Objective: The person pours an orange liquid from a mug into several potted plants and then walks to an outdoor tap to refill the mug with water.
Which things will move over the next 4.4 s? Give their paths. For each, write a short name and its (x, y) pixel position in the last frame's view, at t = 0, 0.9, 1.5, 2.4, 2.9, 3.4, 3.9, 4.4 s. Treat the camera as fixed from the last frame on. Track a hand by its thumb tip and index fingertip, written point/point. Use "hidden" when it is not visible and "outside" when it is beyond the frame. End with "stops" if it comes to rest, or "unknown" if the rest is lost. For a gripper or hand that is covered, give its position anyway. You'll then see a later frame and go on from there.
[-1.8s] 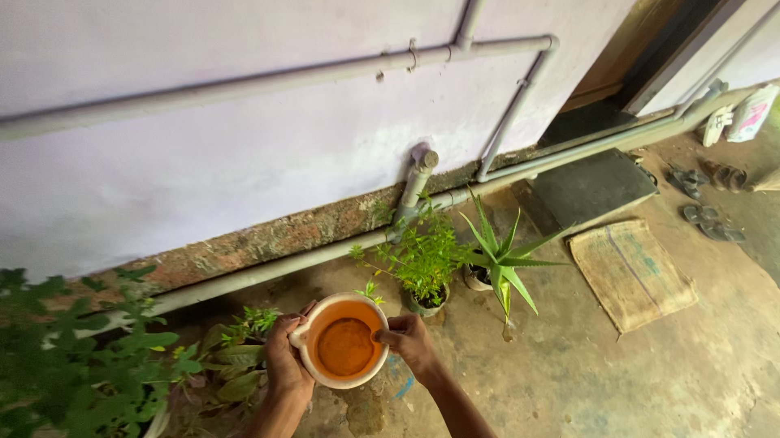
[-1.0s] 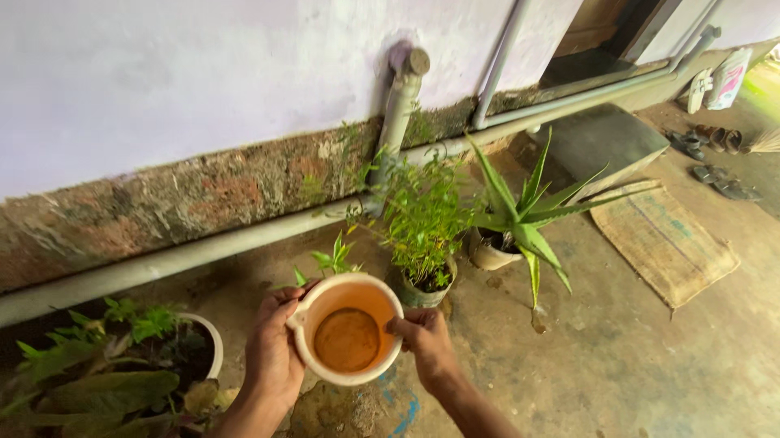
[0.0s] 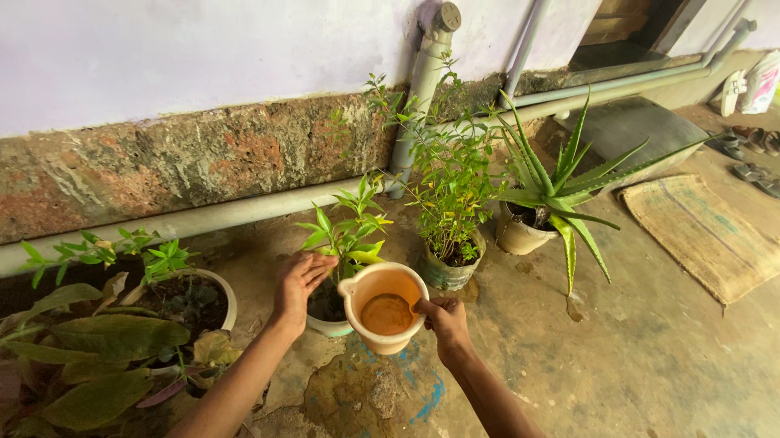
left hand: (308, 255)/(322, 259) (259, 224)/(266, 224) (266, 234)/(271, 234) (263, 237)/(270, 236) (268, 235)/(274, 236) (267, 235)/(273, 235) (269, 235)/(276, 235) (261, 232)/(267, 232)
right hand: (416, 307)/(415, 313) (406, 293)/(413, 304) (402, 294)/(409, 304) (398, 280)/(400, 294) (392, 282)/(398, 298) (391, 282)/(394, 292) (404, 284)/(405, 298) (417, 312)/(418, 327)

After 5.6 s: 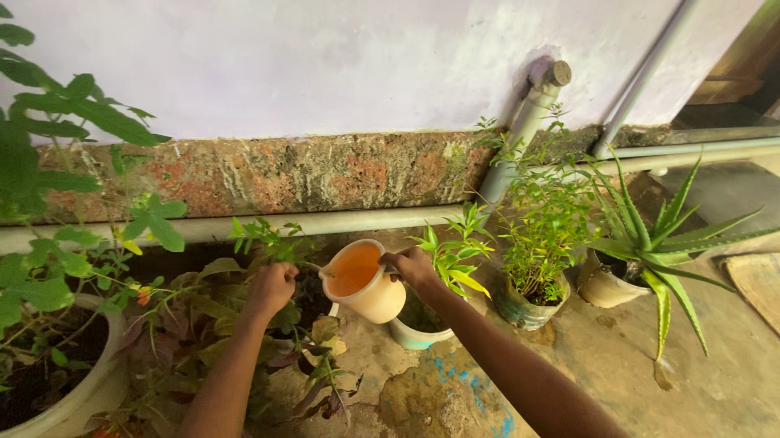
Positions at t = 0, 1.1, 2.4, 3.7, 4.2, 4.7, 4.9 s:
peach plastic mug with spout: (364, 281) (333, 281) (316, 277) (313, 263) (299, 260) (295, 281) (302, 284)
left hand: (290, 279)/(294, 271) (246, 325)/(241, 329) (273, 278)/(269, 279) (241, 324)/(238, 326) (246, 318)/(241, 324) (243, 320)/(239, 320) (248, 323)/(248, 319)
right hand: (383, 257)/(385, 268) (335, 256)/(349, 263) (353, 251)/(343, 254) (304, 238)/(317, 241) (285, 239)/(300, 240) (282, 258)/(297, 260) (294, 259)/(307, 262)

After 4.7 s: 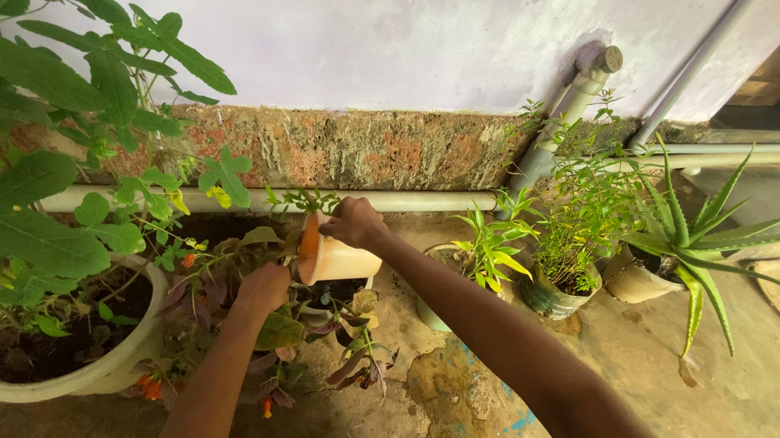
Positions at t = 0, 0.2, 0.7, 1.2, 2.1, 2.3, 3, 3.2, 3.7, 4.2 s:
peach plastic mug with spout: (335, 254) (341, 259) (380, 246) (400, 224) (415, 221) (413, 222) (414, 227) (411, 232) (407, 250) (395, 247)
white pot with orange-flowered plant: (327, 296) (327, 296) (327, 296) (338, 278) (339, 275) (343, 279) (343, 284) (347, 290) stops
left hand: (277, 291)/(273, 291) (282, 295)/(282, 291) (334, 282)/(340, 277) (366, 285)/(364, 285) (364, 296)/(361, 294) (371, 297)/(368, 293) (388, 284)/(379, 283) (366, 274)/(365, 270) (327, 259)/(324, 254) (316, 258)/(311, 256)
right hand: (324, 230)/(337, 234) (335, 232)/(346, 237) (413, 216)/(409, 221) (443, 207)/(438, 216) (458, 206)/(454, 215) (458, 205)/(452, 214) (458, 209)/(454, 218) (449, 211)/(445, 219) (414, 235)/(426, 238) (391, 234)/(409, 234)

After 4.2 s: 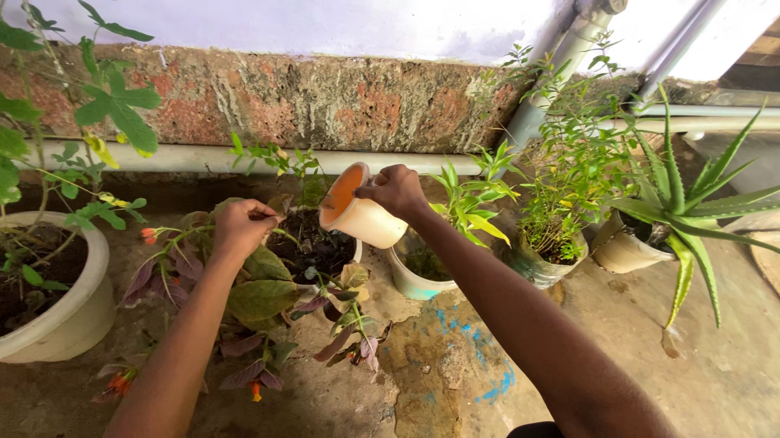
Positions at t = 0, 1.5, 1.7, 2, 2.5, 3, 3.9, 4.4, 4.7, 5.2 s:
peach plastic mug with spout: (362, 209) (344, 200) (343, 202) (349, 206) (347, 212) (342, 221) (340, 223) (352, 226) (362, 227) (366, 229)
left hand: (277, 220)/(272, 218) (281, 222)/(275, 218) (280, 223)/(275, 219) (267, 222)/(269, 212) (313, 302)/(319, 301) (261, 329)/(268, 317) (220, 263)/(236, 246) (256, 235)/(268, 224) (252, 235)/(259, 226) (250, 233)/(255, 224)
right hand: (357, 195)/(378, 195) (324, 197)/(346, 188) (328, 199)/(347, 189) (343, 182)/(358, 185) (382, 167)/(381, 184) (376, 173)/(378, 189) (373, 175)/(373, 191) (378, 177)/(380, 193) (371, 185)/(371, 192) (352, 198)/(367, 205)

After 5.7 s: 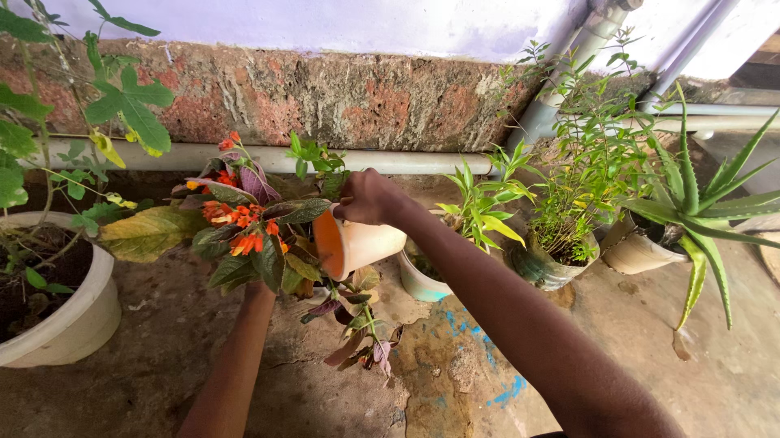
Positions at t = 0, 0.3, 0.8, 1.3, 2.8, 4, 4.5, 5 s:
peach plastic mug with spout: (357, 238) (376, 234) (361, 235) (372, 228) (368, 212) (369, 213) (376, 196) (425, 295)
left hand: (249, 229)/(253, 221) (257, 226)/(262, 218) (265, 230)/(273, 217) unknown
right hand: (336, 210)/(344, 199) (354, 210)/(368, 196) (340, 212)/(350, 208) (350, 197)/(362, 199) (391, 168)/(390, 183) (403, 167)/(402, 181) (424, 157)/(419, 165) (483, 290)/(472, 290)

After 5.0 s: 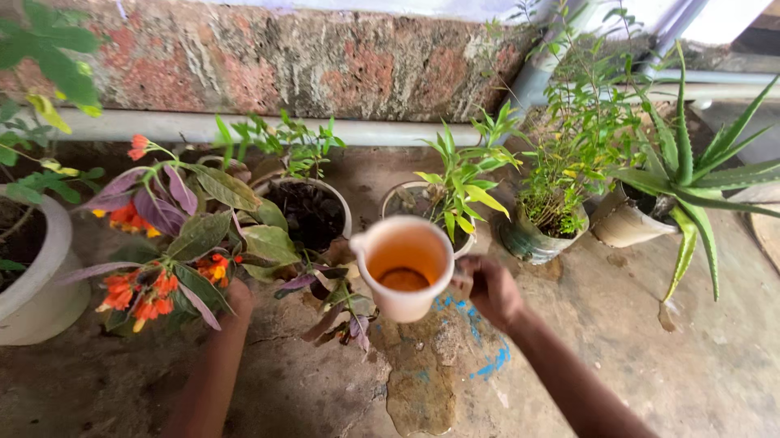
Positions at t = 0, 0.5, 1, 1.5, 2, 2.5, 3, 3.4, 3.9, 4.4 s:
peach plastic mug with spout: (405, 268) (404, 290) (415, 310) (419, 300) stops
white pot with orange-flowered plant: (299, 224) (301, 224) (300, 223) (301, 222) (302, 222) (305, 226) (315, 224) stops
left hand: (209, 263)/(213, 249) (231, 246)/(236, 233) (246, 239)/(252, 226) unknown
right hand: (466, 262)/(454, 263) (455, 293)/(450, 296) (460, 306)/(450, 311) (363, 261)/(365, 248) (346, 234)/(355, 227) (343, 214)/(350, 221) (342, 228)/(353, 223) (337, 241)/(348, 241) (357, 229)/(378, 231) (348, 234)/(358, 238)

